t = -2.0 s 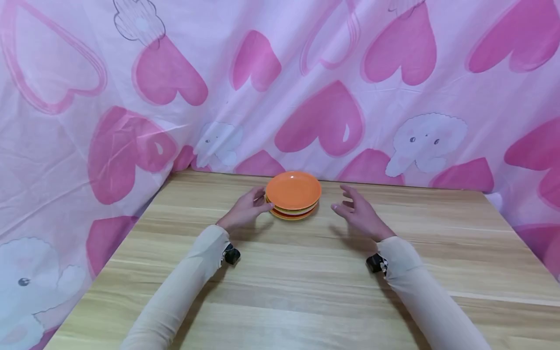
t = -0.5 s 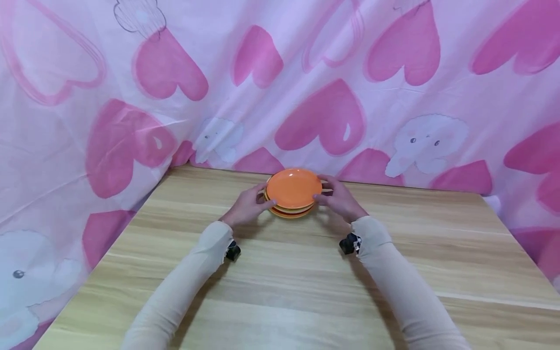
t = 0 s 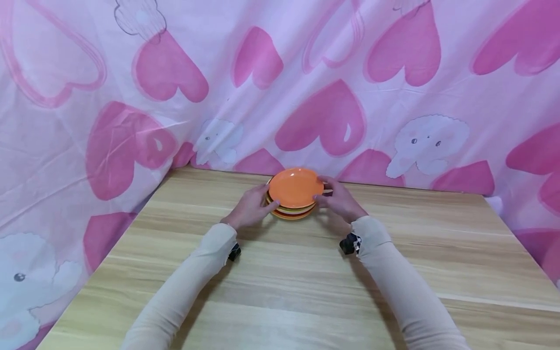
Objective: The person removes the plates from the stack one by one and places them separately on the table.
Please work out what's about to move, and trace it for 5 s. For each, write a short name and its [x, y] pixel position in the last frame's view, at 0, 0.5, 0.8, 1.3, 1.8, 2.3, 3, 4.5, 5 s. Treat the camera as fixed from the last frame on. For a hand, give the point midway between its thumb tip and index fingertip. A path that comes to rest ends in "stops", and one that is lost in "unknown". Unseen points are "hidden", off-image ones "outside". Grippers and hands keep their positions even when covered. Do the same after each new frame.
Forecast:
orange plate: [296, 188] [299, 188] [300, 188] [308, 187] [322, 187] [338, 187] [348, 195] [344, 200] [344, 200]
right hand: [316, 187] [316, 187] [319, 186] [327, 185] [342, 187] [360, 190] [368, 196] [363, 206] [362, 208]

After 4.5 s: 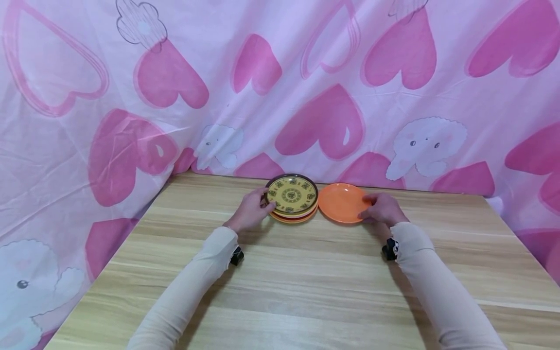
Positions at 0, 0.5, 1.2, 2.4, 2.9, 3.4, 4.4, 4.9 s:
patterned plate with dark rim: [291, 194] [291, 194] [291, 194] [293, 196] [297, 198] [300, 199] [309, 200] [311, 199]
left hand: [273, 196] [273, 196] [273, 197] [275, 197] [278, 200] [280, 201] [276, 208] [275, 209]
right hand: [364, 208] [363, 210] [366, 206] [340, 190] [322, 190] [320, 194] [329, 193] [331, 193]

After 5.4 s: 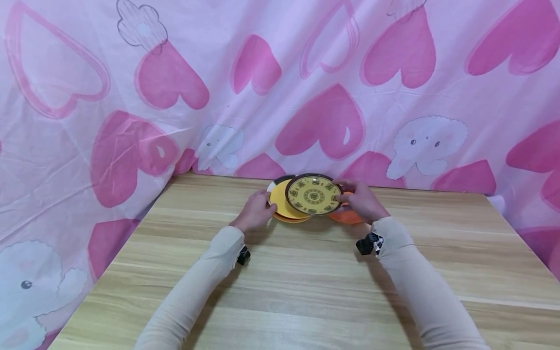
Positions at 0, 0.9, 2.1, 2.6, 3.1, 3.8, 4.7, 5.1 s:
patterned plate with dark rim: [314, 194] [332, 192] [357, 199] [363, 201] [369, 201] [382, 201] [396, 201] [398, 201]
right hand: [336, 190] [356, 188] [381, 195] [387, 198] [393, 201] [408, 202] [424, 203] [427, 203]

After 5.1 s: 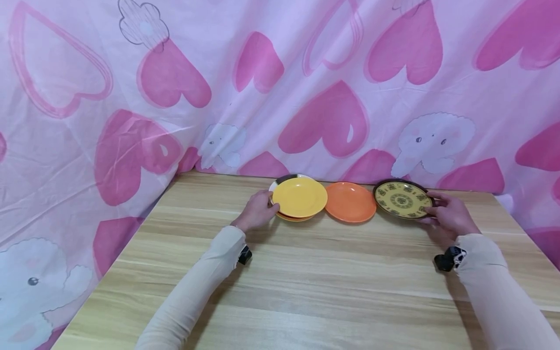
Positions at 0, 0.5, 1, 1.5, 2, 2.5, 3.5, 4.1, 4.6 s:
right hand: [432, 202] [435, 206] [431, 208] [431, 212] [430, 213] [429, 214] [426, 199] [400, 182] [379, 180]

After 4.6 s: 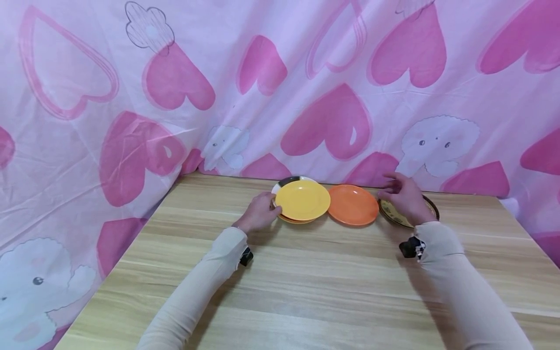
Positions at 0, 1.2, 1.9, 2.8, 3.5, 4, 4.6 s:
plain yellow plate: [303, 200] [304, 201] [307, 201] [311, 200] [314, 199] [320, 197] [333, 196]
right hand: [382, 183] [332, 197] [325, 199] [329, 197] [334, 196] [342, 194] [355, 194]

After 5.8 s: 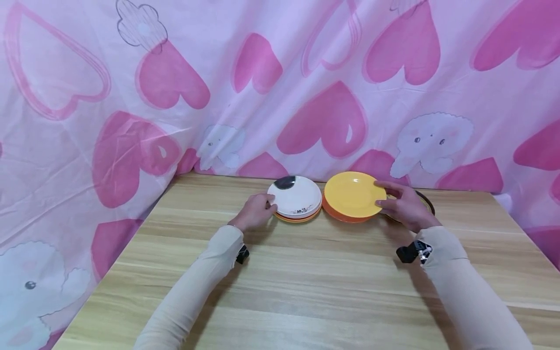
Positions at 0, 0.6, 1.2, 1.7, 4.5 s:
plain yellow plate: [355, 194] [375, 196] [388, 199] [398, 201] hidden
right hand: [377, 192] [399, 195] [412, 199] [423, 203] unknown

